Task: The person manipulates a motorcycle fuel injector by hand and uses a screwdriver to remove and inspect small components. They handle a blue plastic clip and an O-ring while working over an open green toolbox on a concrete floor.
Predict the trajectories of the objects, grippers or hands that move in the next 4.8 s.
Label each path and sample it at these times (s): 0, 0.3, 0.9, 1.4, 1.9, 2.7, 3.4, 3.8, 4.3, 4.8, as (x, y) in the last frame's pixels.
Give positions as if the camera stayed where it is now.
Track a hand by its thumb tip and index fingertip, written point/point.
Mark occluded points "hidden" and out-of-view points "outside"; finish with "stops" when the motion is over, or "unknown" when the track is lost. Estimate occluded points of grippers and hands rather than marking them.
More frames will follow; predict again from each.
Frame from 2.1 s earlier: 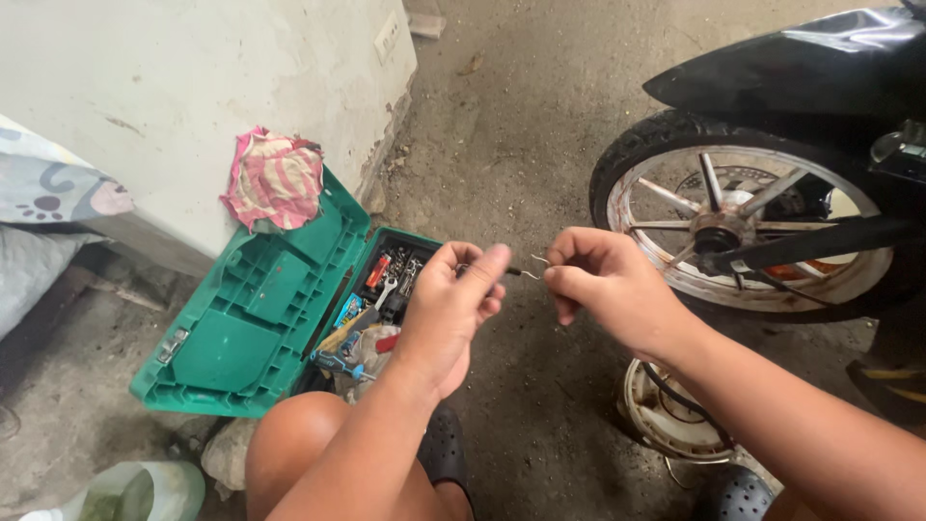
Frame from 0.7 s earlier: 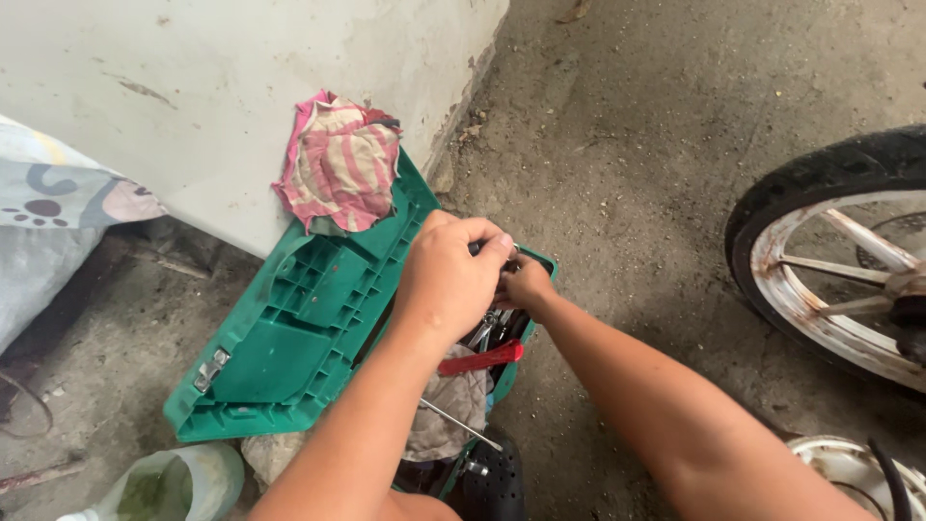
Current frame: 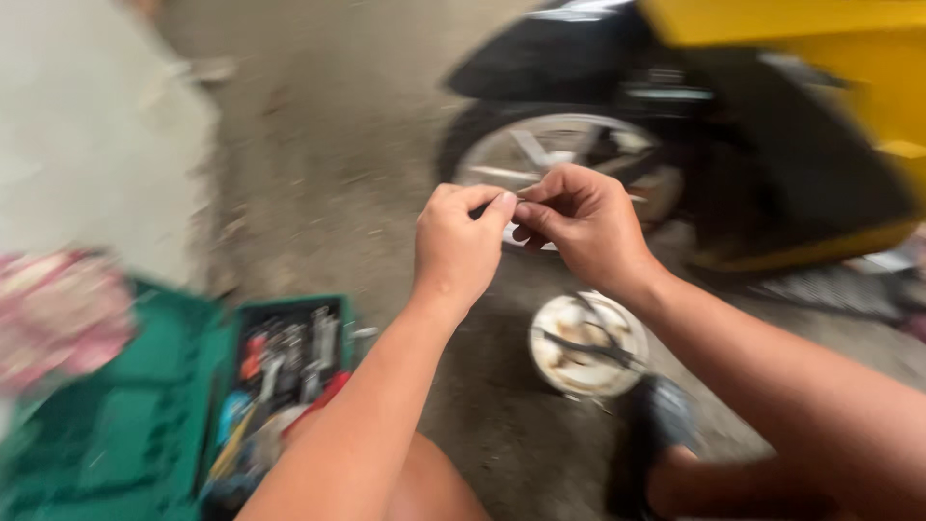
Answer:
blue and black fuel injector: (479, 211) (596, 251) (585, 245) (358, 258) (259, 282) (277, 257) (286, 241) (399, 232) (506, 277) (508, 304)
left hand: (505, 198)/(505, 197) (627, 249)/(631, 242) (597, 268)/(612, 232) (376, 276)/(375, 238) (277, 299)/(265, 266) (300, 269)/(282, 241) (297, 260)/(284, 222) (403, 253)/(399, 203) (511, 294)/(484, 260) (542, 345)/(497, 265)
right hand: (521, 203)/(529, 209) (702, 263)/(715, 270) (676, 323)/(669, 323) (503, 332)/(500, 329) (360, 345)/(361, 344) (339, 314)/(347, 320) (360, 245)/(353, 247) (438, 260)/(408, 196) (556, 310)/(517, 250) (539, 317)/(529, 289)

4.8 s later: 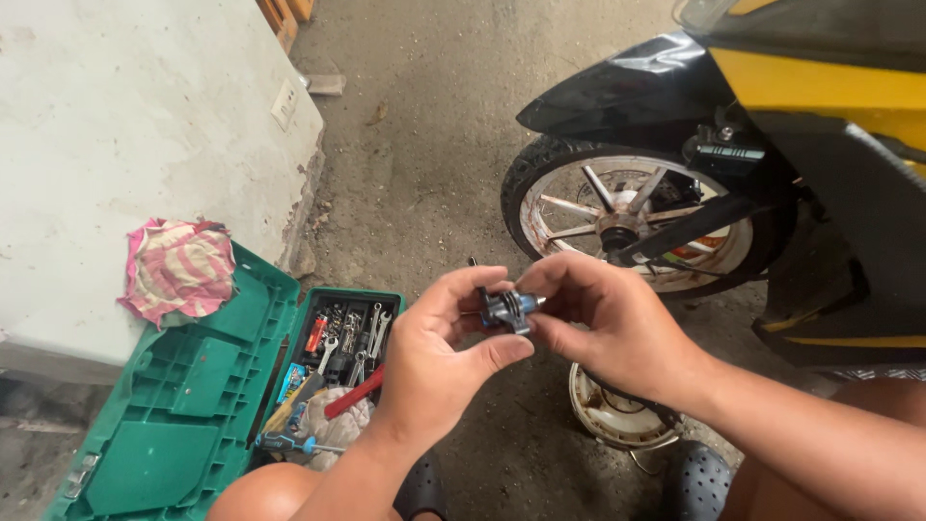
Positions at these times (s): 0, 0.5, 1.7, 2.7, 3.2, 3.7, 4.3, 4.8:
blue and black fuel injector: (506, 308) (514, 320) (512, 299) (518, 293) (520, 291) (515, 287) stops
left hand: (527, 345)/(501, 275) (528, 343)/(514, 302) (519, 339)/(500, 259) (527, 311)/(515, 258) (522, 309)/(521, 254) (523, 308)/(512, 258) (514, 303)/(511, 261) (519, 310)/(510, 260)
right hand: (533, 323)/(528, 300) (532, 341)/(527, 305) (525, 301)/(533, 310) (544, 287)/(526, 325) (545, 288)/(527, 326) (547, 287)/(532, 329) (542, 291)/(527, 337) (542, 295)/(525, 335)

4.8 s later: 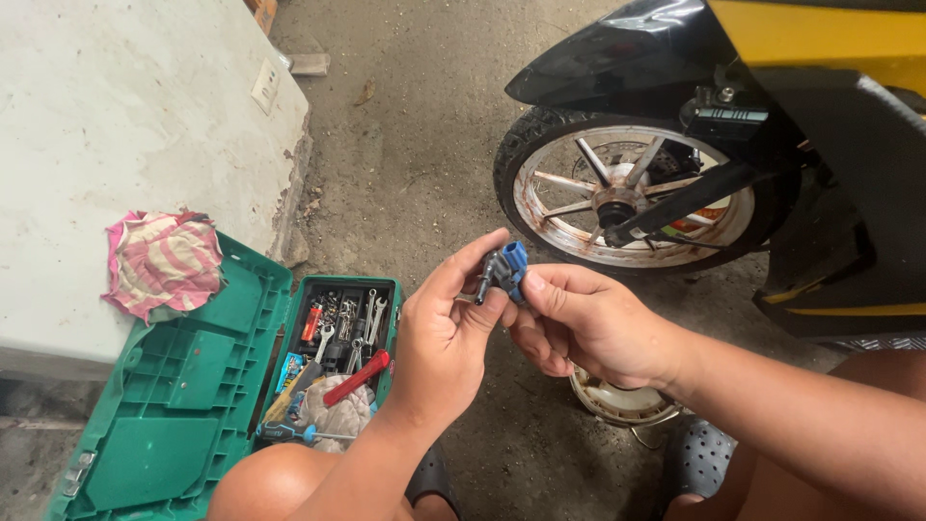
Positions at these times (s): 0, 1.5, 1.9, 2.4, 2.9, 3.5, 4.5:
blue and black fuel injector: (502, 269) (476, 273) (474, 278) (501, 296) (506, 309) stops
left hand: (509, 289)/(499, 237) (452, 250)/(480, 278) (443, 253)/(481, 272) (475, 281)/(500, 293) (491, 293)/(512, 311) (530, 323)/(510, 296) (521, 333)/(491, 274)
right hand: (534, 272)/(518, 314) (522, 266)/(501, 329) (497, 344)/(495, 232) (501, 352)/(494, 262) (502, 359)/(506, 289) (511, 347)/(504, 282) (521, 345)/(502, 276)

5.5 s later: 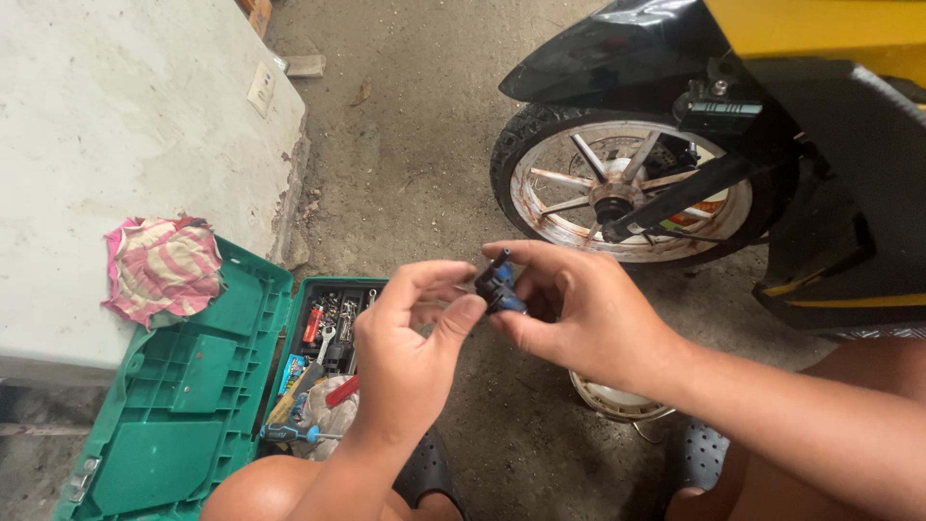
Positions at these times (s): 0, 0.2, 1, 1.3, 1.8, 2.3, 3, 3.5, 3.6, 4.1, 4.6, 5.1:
blue and black fuel injector: (498, 287) (497, 289) (491, 288) (492, 292) (494, 284) (494, 286) (486, 301) (482, 301) (482, 301) (492, 295) (494, 290) (499, 306)
left hand: (481, 296)/(463, 268) (484, 297)/(481, 268) (465, 294)/(470, 269) (487, 301)/(478, 270) (492, 302)/(486, 273) (481, 293)/(481, 264) (470, 294)/(480, 276) (466, 288)/(474, 281) (468, 289)/(475, 282) (480, 304)/(474, 274) (473, 307)/(472, 274) (495, 318)/(480, 296)
right hand: (501, 328)/(489, 254) (497, 333)/(484, 256) (501, 321)/(485, 254) (510, 318)/(486, 262) (513, 299)/(482, 268) (516, 295)/(496, 269) (514, 313)/(509, 291) (501, 310)/(517, 311) (503, 309)/(519, 308) (525, 292)/(512, 258) (510, 312)/(486, 267) (513, 341)/(485, 283)

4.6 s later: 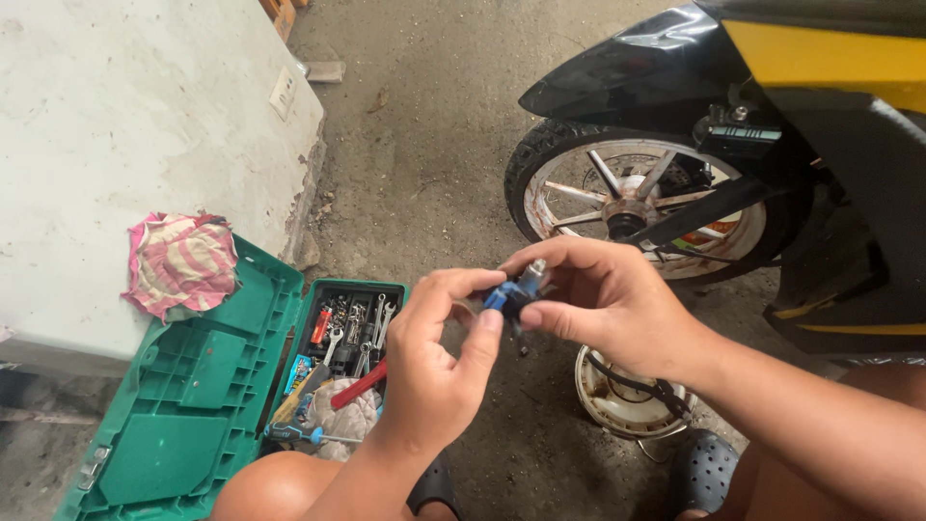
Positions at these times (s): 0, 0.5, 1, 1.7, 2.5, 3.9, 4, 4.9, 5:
blue and black fuel injector: (514, 295) (517, 311) (527, 326) (524, 314) (522, 308) (537, 344) (538, 340) (518, 309) (521, 312)
left hand: (493, 310)/(493, 279) (513, 323)/(498, 301) (519, 333)/(505, 327) (527, 330)/(498, 327) (527, 328)/(498, 332) (535, 362)/(511, 359) (532, 358)/(511, 353) (497, 303)/(491, 333) (482, 295)/(474, 295)
right hand: (528, 318)/(506, 273) (529, 346)/(504, 288) (527, 357)/(518, 317) (520, 374)/(492, 289) (541, 347)/(495, 296) (540, 386)/(513, 340) (539, 383)/(514, 339) (518, 345)/(499, 308) (526, 344)/(499, 316)

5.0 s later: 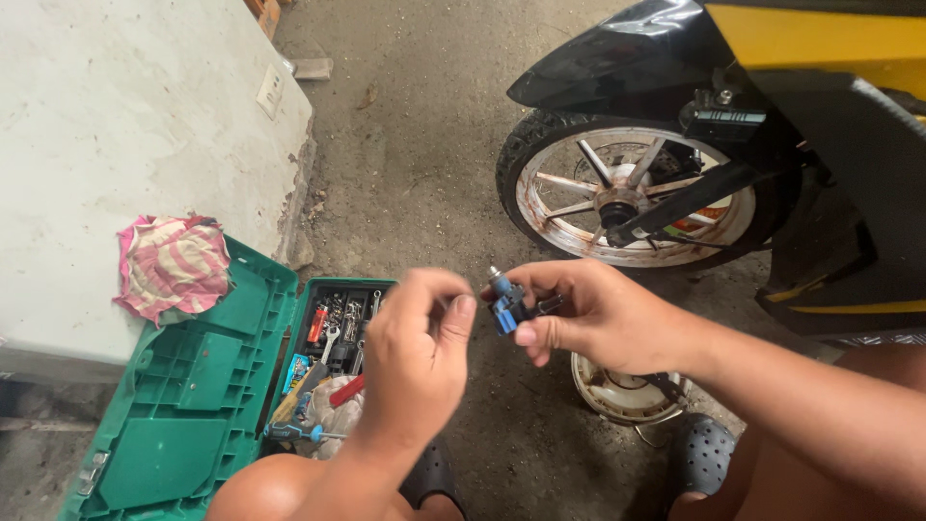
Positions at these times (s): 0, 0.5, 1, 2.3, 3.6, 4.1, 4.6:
left hand: (470, 288)/(463, 289) (486, 326)/(488, 289) (495, 311)/(480, 284) (495, 317)/(486, 289) (516, 336)/(512, 334) (511, 320)/(516, 354) (502, 313)/(516, 353)
right hand: (516, 336)/(490, 309) (528, 311)/(504, 302) (535, 279)/(492, 284) (534, 279)/(480, 283) (520, 334)/(528, 298) (517, 293)/(530, 313) (512, 289)/(525, 316)

